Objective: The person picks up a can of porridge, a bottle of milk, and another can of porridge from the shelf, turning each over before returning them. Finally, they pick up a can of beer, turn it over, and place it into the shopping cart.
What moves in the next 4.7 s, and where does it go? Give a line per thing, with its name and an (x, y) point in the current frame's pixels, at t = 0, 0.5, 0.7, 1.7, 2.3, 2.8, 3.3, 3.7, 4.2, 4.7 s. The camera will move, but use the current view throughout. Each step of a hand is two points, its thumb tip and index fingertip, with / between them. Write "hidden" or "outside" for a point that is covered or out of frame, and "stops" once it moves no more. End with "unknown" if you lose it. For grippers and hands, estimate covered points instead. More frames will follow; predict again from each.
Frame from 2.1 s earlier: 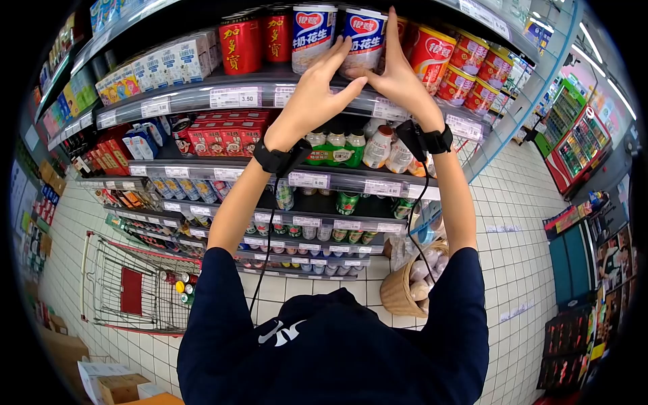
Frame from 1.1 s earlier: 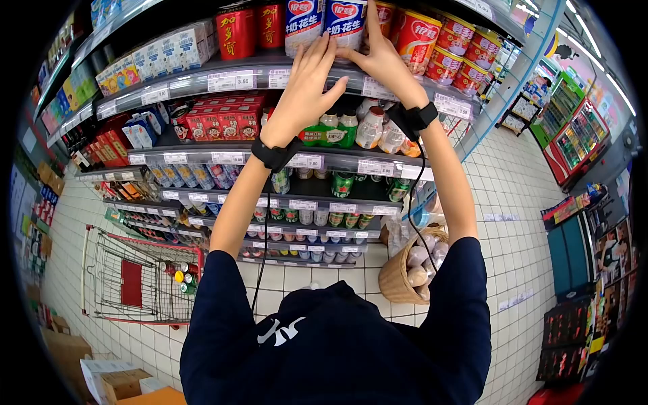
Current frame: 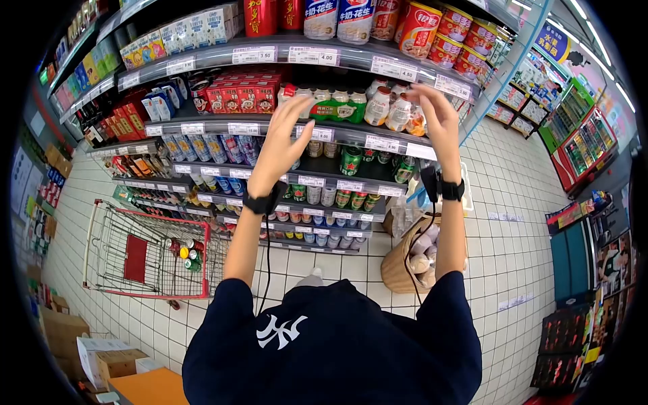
left hand: (310, 128)/(312, 106) (302, 221)/(307, 208) (300, 238)/(304, 227) (251, 273)/(254, 266) (218, 278)/(220, 273) (213, 277)/(214, 275) (225, 259)/(229, 253) (240, 208)/(246, 202) (273, 80)/(275, 63) (323, 22)/(304, 5)
right hand: (421, 103)/(413, 91) (392, 184)/(384, 176) (374, 214)/(368, 207) (265, 270)/(263, 262) (221, 276)/(220, 271) (215, 278)/(215, 274) (228, 255)/(229, 249) (249, 209)/(250, 202) (344, 73)/(351, 58) (350, 22)/(377, 11)

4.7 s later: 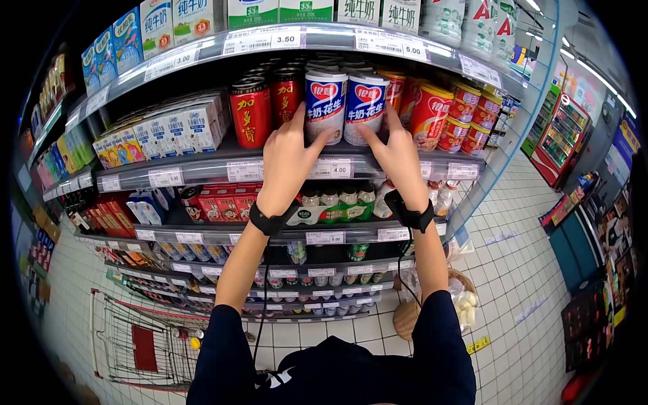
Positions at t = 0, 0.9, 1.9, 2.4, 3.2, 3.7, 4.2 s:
left hand: (330, 127)/(303, 102) (333, 126)/(304, 107) (335, 125)/(307, 112) (337, 128)/(308, 111) (341, 132)/(310, 112) (321, 154)/(305, 118) (322, 158)/(307, 116)
right hand: (360, 124)/(384, 101) (360, 121)/(388, 101) (361, 120)/(386, 100) (356, 124)/(381, 105) (356, 129)/(387, 106) (374, 147)/(384, 123) (376, 150)/(387, 126)

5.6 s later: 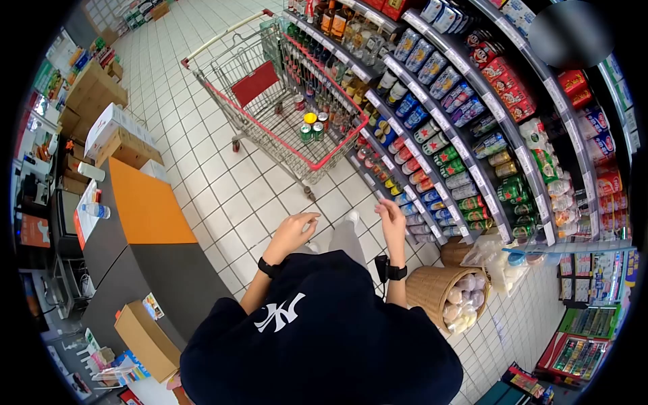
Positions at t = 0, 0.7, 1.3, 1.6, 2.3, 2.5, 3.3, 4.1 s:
green Tsingtao beer can: (318, 131) (318, 131) (318, 131) (318, 131) (318, 131) (318, 131) (319, 133) (307, 94)
left hand: (316, 221)/(318, 214) (285, 214)/(287, 206) (280, 131)/(280, 126) (274, 131)/(273, 127) (289, 115)/(290, 113) (287, 110)/(289, 107) (279, 94)/(281, 93) (294, 97)/(300, 86)
right hand: (382, 204)/(380, 198) (329, 192)/(327, 187) (315, 136)/(315, 133) (311, 139)/(316, 134) (313, 126)/(321, 118) (313, 132)/(323, 119) (313, 139)/(322, 127) (309, 91)/(317, 93)

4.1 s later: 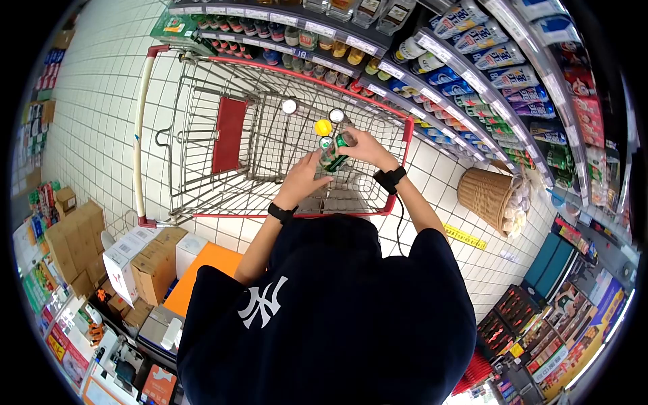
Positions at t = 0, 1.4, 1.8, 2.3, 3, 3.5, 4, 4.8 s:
green Tsingtao beer can: (337, 151) (408, 245) (408, 290) (406, 321) (425, 320) (472, 309) (501, 288) (519, 269)
left hand: (330, 176)/(320, 146) (396, 275)/(395, 220) (394, 309)/(402, 275) (391, 332)/(402, 308) (408, 334)/(422, 309) (456, 323)/(472, 297) (486, 301)/(498, 277) (508, 282)/(515, 257)
right hand: (339, 149)/(344, 135) (421, 242)/(435, 219) (422, 293)/(435, 274) (421, 327)/(432, 315) (440, 322)/(447, 312) (489, 313)/(493, 300) (515, 293)/(520, 280) (532, 272)/(535, 257)

